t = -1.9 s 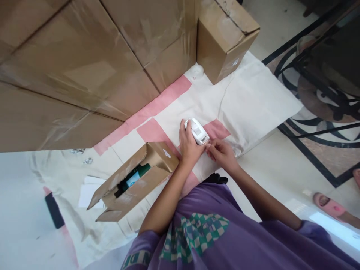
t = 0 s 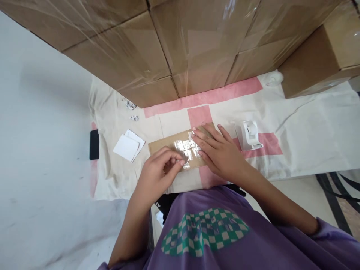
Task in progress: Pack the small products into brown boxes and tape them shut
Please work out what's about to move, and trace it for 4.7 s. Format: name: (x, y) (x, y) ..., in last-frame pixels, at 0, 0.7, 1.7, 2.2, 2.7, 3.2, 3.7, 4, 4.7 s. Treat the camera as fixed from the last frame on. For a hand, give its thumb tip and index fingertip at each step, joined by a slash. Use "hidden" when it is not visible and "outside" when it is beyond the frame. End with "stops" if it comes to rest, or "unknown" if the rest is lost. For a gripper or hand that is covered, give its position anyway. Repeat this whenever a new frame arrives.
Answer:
small brown cardboard box: (183, 149) (183, 150) (185, 149) (183, 151) (173, 152) stops
folded white paper sheet: (126, 148) (126, 148) (126, 148) (126, 148) (125, 146) (101, 161) (101, 156) (116, 157) (107, 178)
left hand: (182, 161)/(182, 163) (176, 172)/(171, 175) (183, 150)/(175, 134) (170, 149)/(173, 136) (135, 153)/(130, 151) (114, 163)/(114, 163) (112, 163)/(110, 168) (119, 163)/(119, 167) (110, 166)/(115, 165)

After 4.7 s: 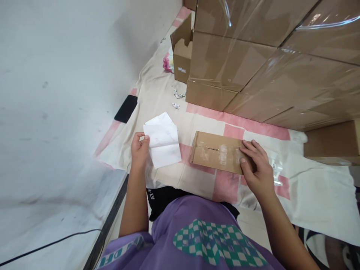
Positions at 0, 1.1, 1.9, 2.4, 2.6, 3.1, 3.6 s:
folded white paper sheet: (164, 145) (178, 156) (178, 156) (178, 156) (178, 156) hidden hidden
folded white paper sheet: (160, 120) (162, 123) (150, 132) (132, 131) (158, 157) (171, 160) (173, 160)
left hand: (149, 136)/(147, 137) (162, 132)/(156, 120) (143, 134)/(135, 125) (132, 134)/(138, 134) (157, 142)/(154, 143) (164, 151)/(157, 138) (164, 155)/(160, 149)

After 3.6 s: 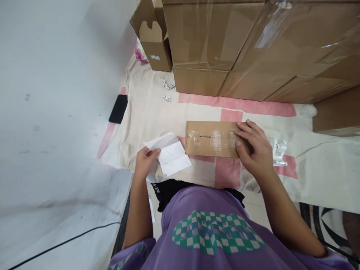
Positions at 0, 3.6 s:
folded white paper sheet: (170, 154) (196, 108)
left hand: (161, 149)/(157, 145) (214, 126)/(200, 115)
right hand: (238, 143)/(234, 133) (294, 150)/(288, 149)

